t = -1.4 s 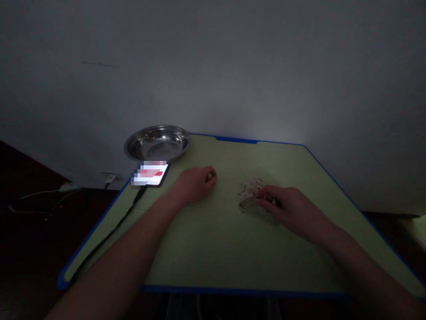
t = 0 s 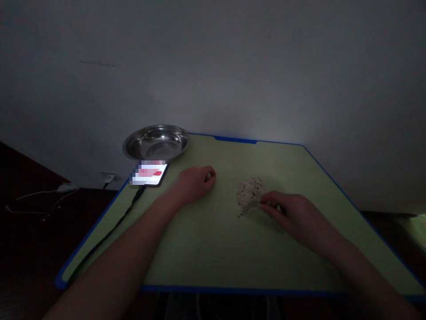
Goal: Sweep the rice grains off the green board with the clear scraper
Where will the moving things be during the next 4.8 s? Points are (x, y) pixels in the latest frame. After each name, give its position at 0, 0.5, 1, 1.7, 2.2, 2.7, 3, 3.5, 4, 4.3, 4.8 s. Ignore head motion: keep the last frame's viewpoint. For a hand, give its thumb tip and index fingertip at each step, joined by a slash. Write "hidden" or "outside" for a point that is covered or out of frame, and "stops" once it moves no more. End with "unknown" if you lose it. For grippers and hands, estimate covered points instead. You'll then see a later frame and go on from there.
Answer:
clear plastic protractor scraper: (259, 214) (256, 218) (258, 217) (246, 251) (257, 257) (236, 217) (236, 247) (252, 274) (258, 211) (255, 205) (250, 219)
right hand: (264, 206)/(261, 208) (260, 209)/(256, 211) (261, 208)/(259, 210) (242, 238)/(241, 244) (254, 242)/(252, 248) (239, 207)/(237, 210) (234, 232)/(233, 237) (246, 261)/(245, 269) (261, 201)/(258, 208) (258, 194)/(255, 199) (251, 208)/(250, 216)

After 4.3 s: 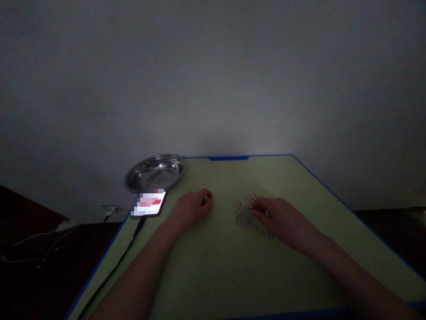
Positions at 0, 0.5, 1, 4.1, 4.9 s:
clear plastic protractor scraper: (254, 222) (250, 238) (230, 235) (253, 203) (251, 218)
pile of mixed rice grains: (247, 209) (247, 209) (247, 209) (252, 209) (241, 219)
left hand: (211, 200)/(211, 199) (211, 201)/(212, 200) (211, 201)/(212, 200) (190, 191)/(193, 200) (205, 190)/(203, 197)
right hand: (255, 211)/(254, 216) (250, 226)/(250, 234) (235, 226)/(234, 232) (254, 191)/(253, 196) (250, 205)/(253, 213)

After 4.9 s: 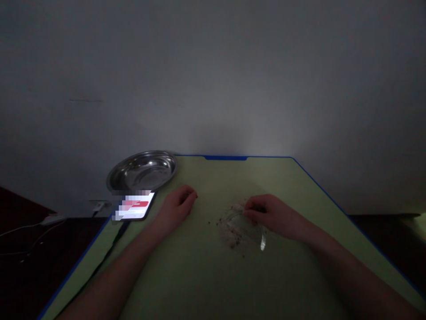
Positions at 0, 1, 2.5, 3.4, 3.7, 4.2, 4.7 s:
clear plastic protractor scraper: (246, 228) (241, 255) (240, 273) (231, 260) (228, 253) (233, 246) (235, 230)
pile of mixed rice grains: (236, 230) (235, 225) (236, 224) (235, 220) (236, 215) (236, 217) (233, 226)
right hand: (246, 213)/(249, 222) (242, 239)/(241, 245) (240, 261)/(243, 269) (232, 245)/(234, 249) (228, 240)/(230, 244) (232, 232)/(235, 238) (235, 218)/(237, 222)

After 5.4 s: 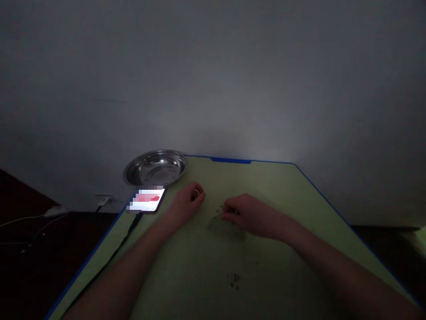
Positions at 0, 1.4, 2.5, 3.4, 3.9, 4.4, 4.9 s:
clear plastic protractor scraper: (226, 228) (288, 260) (255, 201) (286, 276) (284, 299) (261, 303) (246, 246)
pile of mixed rice grains: (223, 213) (247, 202) (246, 199) (249, 201) stops
right hand: (226, 217)/(228, 221) (286, 252)/(285, 260) (255, 195)/(254, 198) (282, 262)/(275, 264) (279, 284)/(268, 280) (265, 296)/(257, 299) (248, 235)/(246, 240)

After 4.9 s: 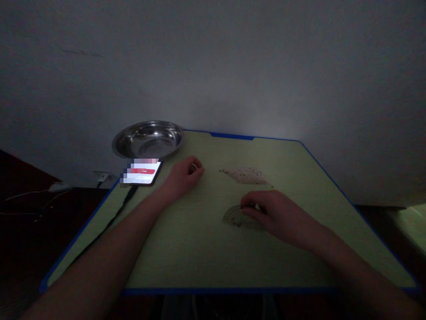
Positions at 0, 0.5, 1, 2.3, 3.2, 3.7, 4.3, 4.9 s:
clear plastic protractor scraper: (242, 218) (243, 213) (272, 227) (257, 262) (263, 198) (266, 221) (256, 268) (269, 214)
left hand: (203, 170)/(200, 172) (204, 171)/(201, 173) (203, 170)/(200, 172) (196, 165)/(208, 169) (195, 174)/(205, 177) stops
right hand: (245, 208)/(243, 212) (246, 204)/(245, 209) (270, 216)/(269, 222) (257, 255)/(255, 260) (266, 192)/(265, 196) (269, 211)/(267, 217) (257, 257)/(253, 264) (270, 202)/(270, 208)

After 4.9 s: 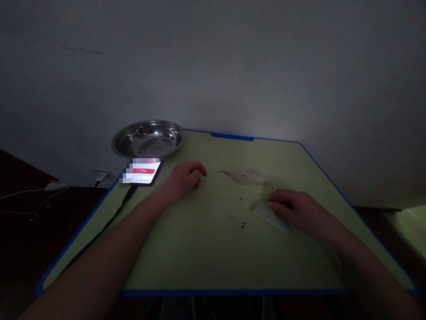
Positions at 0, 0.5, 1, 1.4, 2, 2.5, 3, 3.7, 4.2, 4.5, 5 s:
clear plastic protractor scraper: (270, 215) (250, 219) (274, 250) (276, 240) (265, 263) (257, 263) (247, 248) (249, 270) (255, 224) (260, 204) (233, 203)
right hand: (270, 203)/(270, 210) (249, 205)/(251, 211) (274, 241)/(276, 252) (274, 226)/(273, 232) (268, 249)/(267, 258) (256, 250)/(252, 255) (249, 237)/(246, 241) (249, 259)/(247, 267) (259, 215)/(258, 219) (263, 196)/(264, 203) (233, 191)/(235, 195)

